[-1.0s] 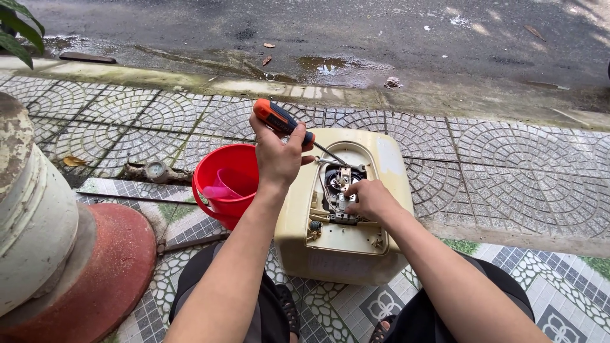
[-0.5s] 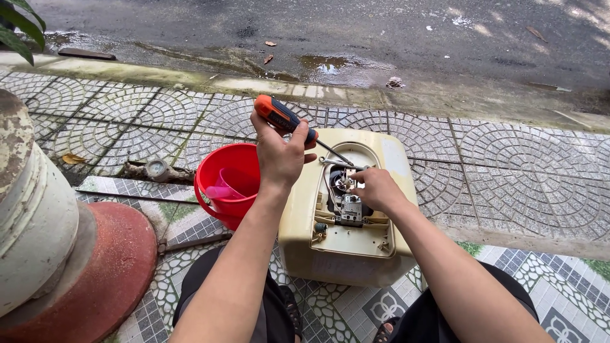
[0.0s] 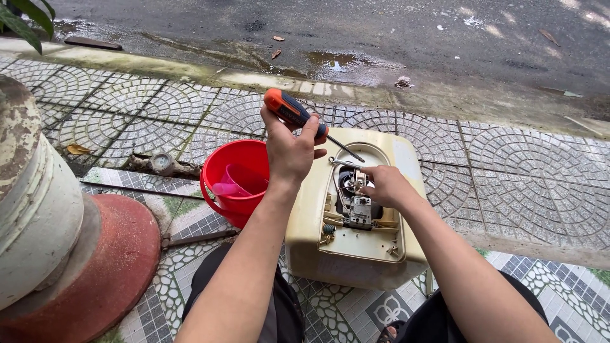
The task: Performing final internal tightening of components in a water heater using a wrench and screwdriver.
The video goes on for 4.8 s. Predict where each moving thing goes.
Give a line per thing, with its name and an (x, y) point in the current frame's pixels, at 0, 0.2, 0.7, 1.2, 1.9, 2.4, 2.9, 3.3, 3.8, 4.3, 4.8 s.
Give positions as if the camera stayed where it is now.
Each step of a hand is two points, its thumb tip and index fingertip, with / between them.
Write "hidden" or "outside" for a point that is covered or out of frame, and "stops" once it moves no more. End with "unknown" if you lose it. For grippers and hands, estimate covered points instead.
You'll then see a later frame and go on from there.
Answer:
orange and dark blue screwdriver: (311, 126) (314, 124) (309, 126) (330, 127) (311, 119) (315, 117) (317, 120) (326, 123) (327, 120) (332, 119) (334, 119)
left hand: (312, 117)/(281, 99) (313, 115)/(283, 100) (311, 119)/(282, 106) (328, 118)/(298, 107) (305, 112)/(282, 103) (310, 108)/(290, 101) (315, 109)/(294, 103) (324, 112)/(303, 105) (331, 110)/(306, 101) (336, 110)/(314, 99) (337, 110)/(316, 98)
right hand: (362, 188)/(360, 174) (361, 192)/(360, 178) (376, 169)/(386, 130) (371, 188)/(367, 177) (361, 187)/(357, 177) (364, 181)/(357, 181) (364, 177)/(362, 177) (366, 178)/(364, 179) (363, 179)/(362, 180) (362, 179)/(360, 180) (364, 180)/(362, 175)

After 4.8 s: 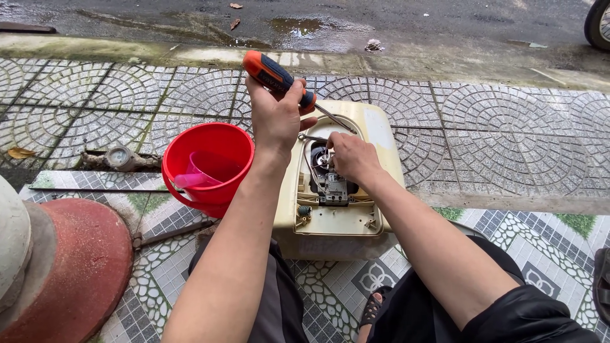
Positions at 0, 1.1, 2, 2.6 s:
orange and dark blue screwdriver: (295, 92) (296, 98) (261, 168) (270, 168)
left hand: (297, 81)/(272, 69) (306, 79)/(281, 68) (261, 145)/(251, 150) (271, 146)/(257, 150)
right hand: (338, 155)/(336, 149) (396, 128)/(418, 107) (433, 250)/(426, 239) (423, 241)/(421, 232)

